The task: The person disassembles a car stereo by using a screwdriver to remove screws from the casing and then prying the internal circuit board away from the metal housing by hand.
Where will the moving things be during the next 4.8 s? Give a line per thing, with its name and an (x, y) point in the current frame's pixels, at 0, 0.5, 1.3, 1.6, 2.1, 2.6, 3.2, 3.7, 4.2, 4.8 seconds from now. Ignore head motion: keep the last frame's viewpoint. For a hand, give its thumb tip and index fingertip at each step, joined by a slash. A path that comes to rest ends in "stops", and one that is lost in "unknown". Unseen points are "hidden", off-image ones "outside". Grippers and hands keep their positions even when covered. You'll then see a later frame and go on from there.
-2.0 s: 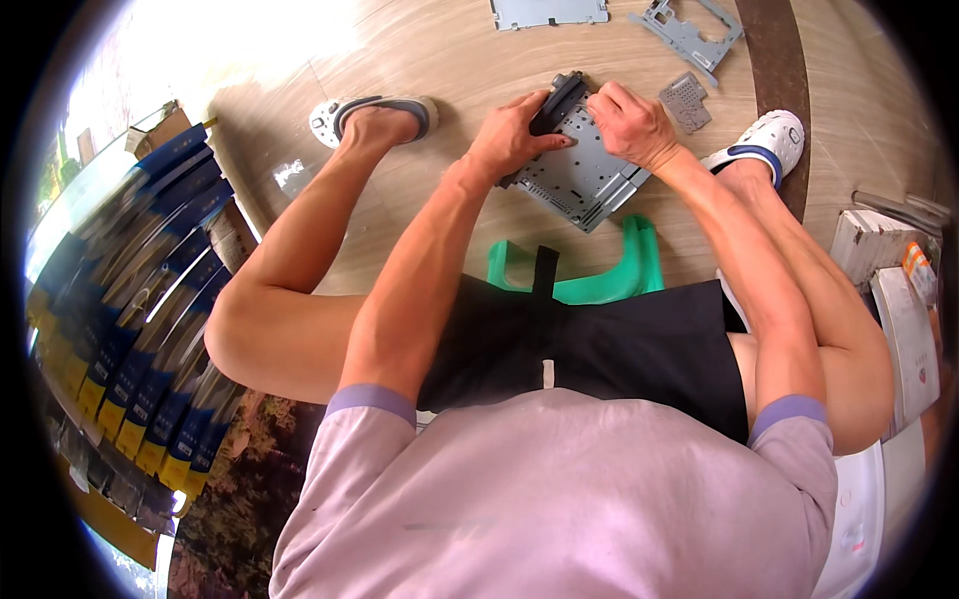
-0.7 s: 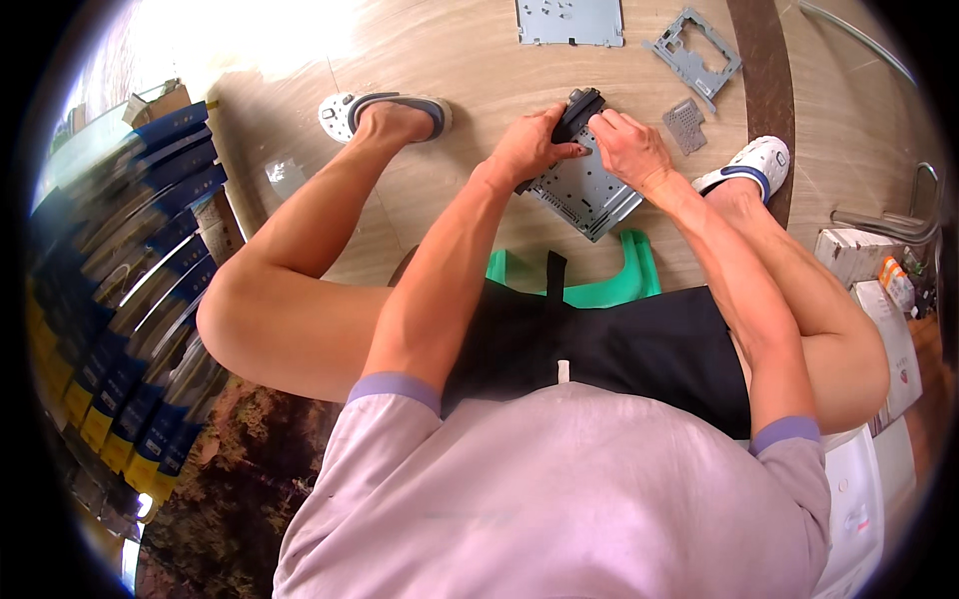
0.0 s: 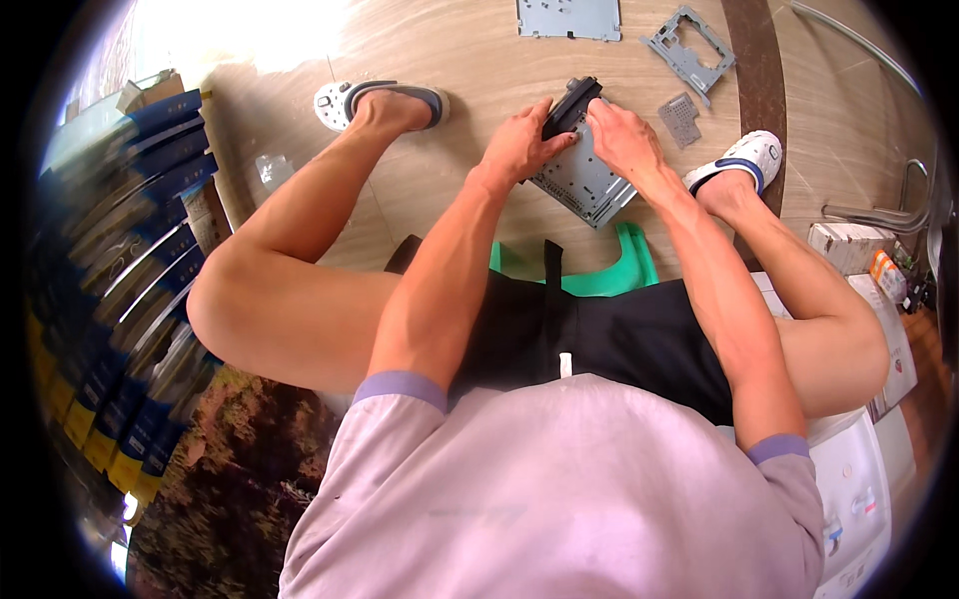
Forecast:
small green-handled screwdriver: (592, 115) (592, 114) (589, 117) (593, 116) (585, 125) (612, 114) (603, 118) (598, 116) (578, 119) (585, 126)
left hand: (575, 137)/(552, 100) (559, 166)/(500, 144) (559, 156)/(520, 153) (561, 155)/(517, 150) (565, 153)/(521, 149) (566, 154)/(516, 151) (561, 156)/(517, 154) (562, 156)/(528, 156) stops
right hand: (590, 117)/(596, 115) (592, 112)/(601, 113) (592, 109)/(602, 111) (596, 112)/(607, 117) (585, 123)/(599, 127) (609, 113)/(618, 114) (602, 117)/(610, 116) (600, 118)/(609, 119) (582, 119)/(594, 118) (587, 127)/(595, 130)

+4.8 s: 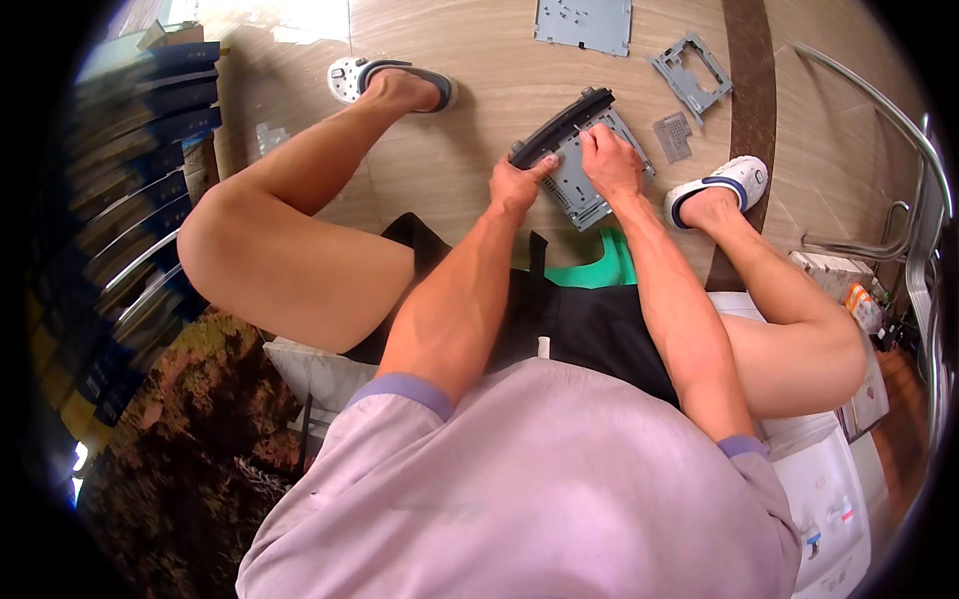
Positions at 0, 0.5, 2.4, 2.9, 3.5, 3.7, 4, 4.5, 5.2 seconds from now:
small green-handled screwdriver: (581, 130) (585, 133) (587, 128) (588, 123) (603, 117) stops
right hand: (583, 131)/(590, 136) (585, 133)/(592, 140) (586, 127)/(594, 137) (588, 125)/(596, 136) (600, 115)/(605, 125) stops

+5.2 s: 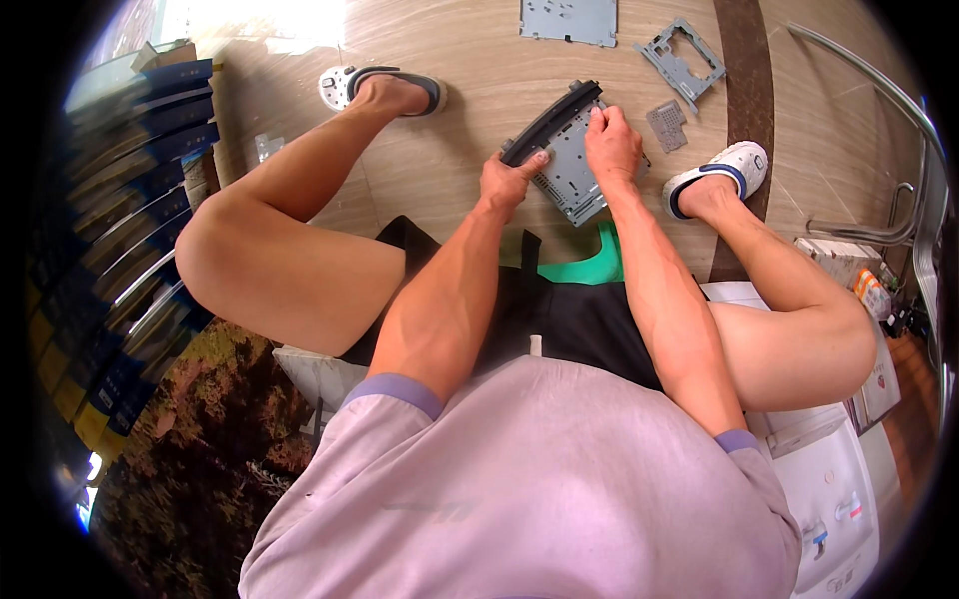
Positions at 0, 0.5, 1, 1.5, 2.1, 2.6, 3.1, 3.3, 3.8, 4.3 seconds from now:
small green-handled screwdriver: (595, 108) (593, 108) (587, 107) (592, 108) (591, 109) (572, 117) (555, 143) stops
right hand: (593, 108)/(600, 119) (592, 107)/(598, 118) (588, 108)/(595, 116) (592, 108)/(598, 118) (590, 111)/(595, 117) (568, 117)/(577, 123) (556, 141)/(563, 147) stops

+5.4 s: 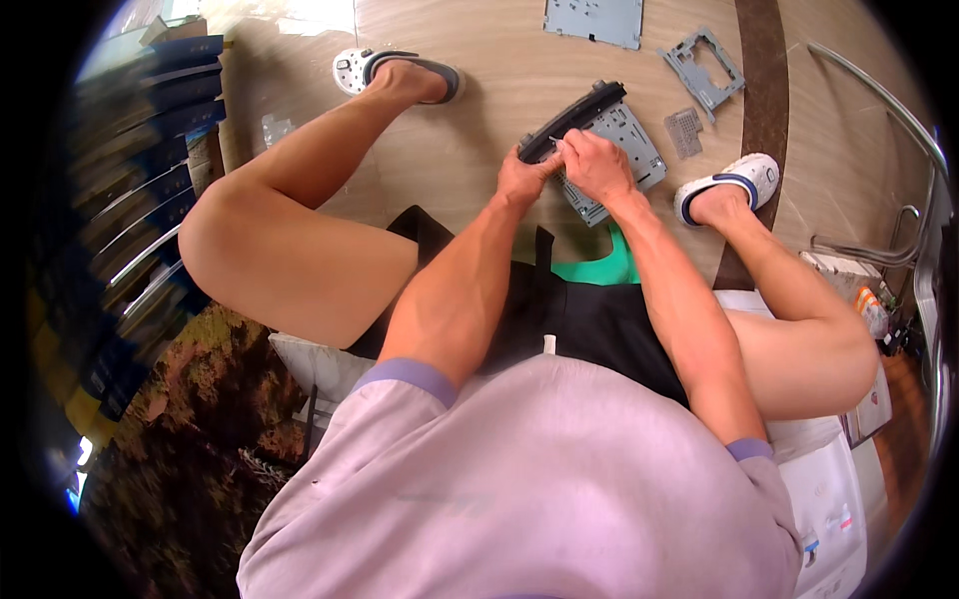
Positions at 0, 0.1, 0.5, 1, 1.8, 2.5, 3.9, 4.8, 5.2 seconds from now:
left hand: (565, 152)/(537, 146) (567, 150)/(540, 145) (573, 160)/(537, 153) (575, 165)/(549, 159) (574, 164)/(559, 168) (574, 165)/(564, 170) (576, 170)/(563, 190) stops

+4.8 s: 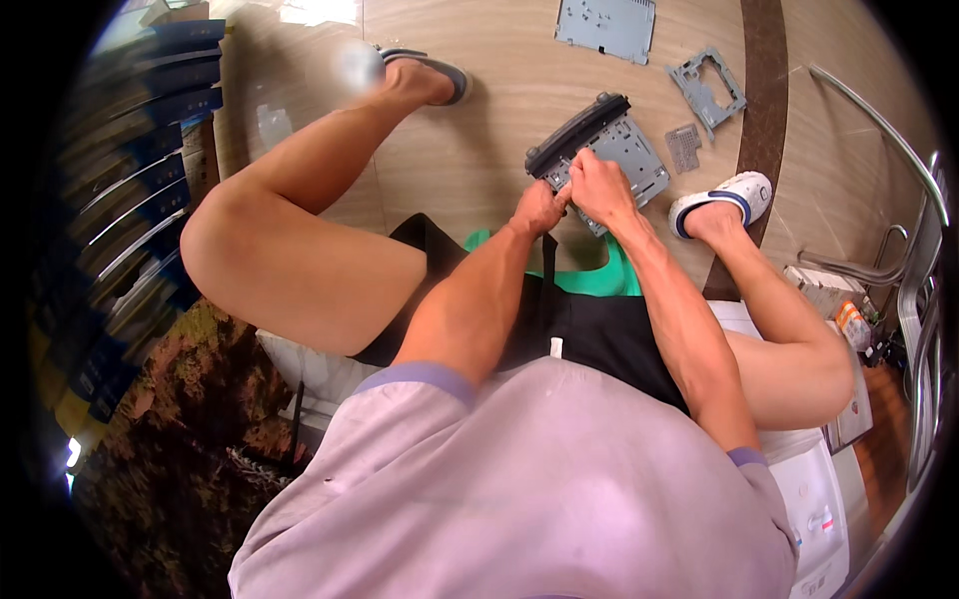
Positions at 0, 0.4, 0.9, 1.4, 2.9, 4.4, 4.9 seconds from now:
small green-handled screwdriver: (571, 166) (571, 167) (557, 188) (560, 197) (576, 159) (596, 95) (593, 140)
right hand: (575, 166)/(581, 167) (574, 165)/(580, 165) (563, 169)/(572, 169) (560, 165)/(549, 174) (577, 154)/(581, 158) (609, 100)/(613, 107) (597, 138)/(604, 138)

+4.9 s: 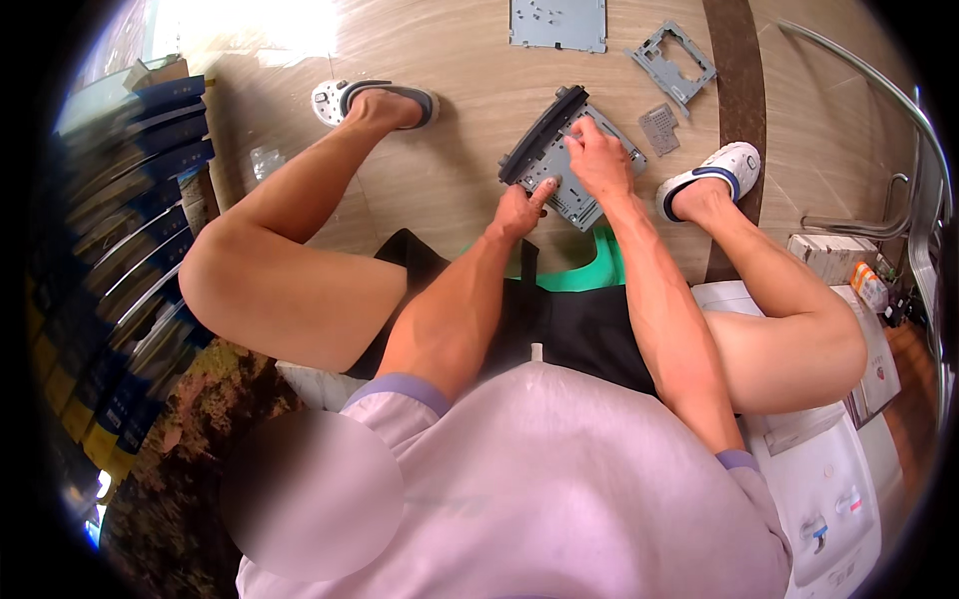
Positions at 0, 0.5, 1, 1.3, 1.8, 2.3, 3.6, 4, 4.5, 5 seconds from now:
grey metal car stereo with black faceplate: (571, 157) (575, 159) (573, 156) (572, 158) (573, 157) (576, 157) (571, 155) (571, 116) (569, 374) (575, 392)
left hand: (553, 178)/(542, 200) (559, 178)/(545, 198) (557, 177)/(545, 200) (557, 180)/(541, 204) (557, 180)/(542, 206) (561, 180)/(546, 209) (536, 141)/(523, 132) (512, 81)/(512, 71) (569, 390)/(623, 170) (552, 422)/(600, 297)
right hand: (570, 135)/(578, 134) (568, 139)/(577, 140) (564, 135)/(574, 137) (565, 130)/(572, 133) (569, 123)/(576, 124) (576, 122)/(580, 119) (598, 131)/(618, 141) (633, 129)/(655, 162) (756, 478)/(727, 413) (637, 487)/(644, 297)

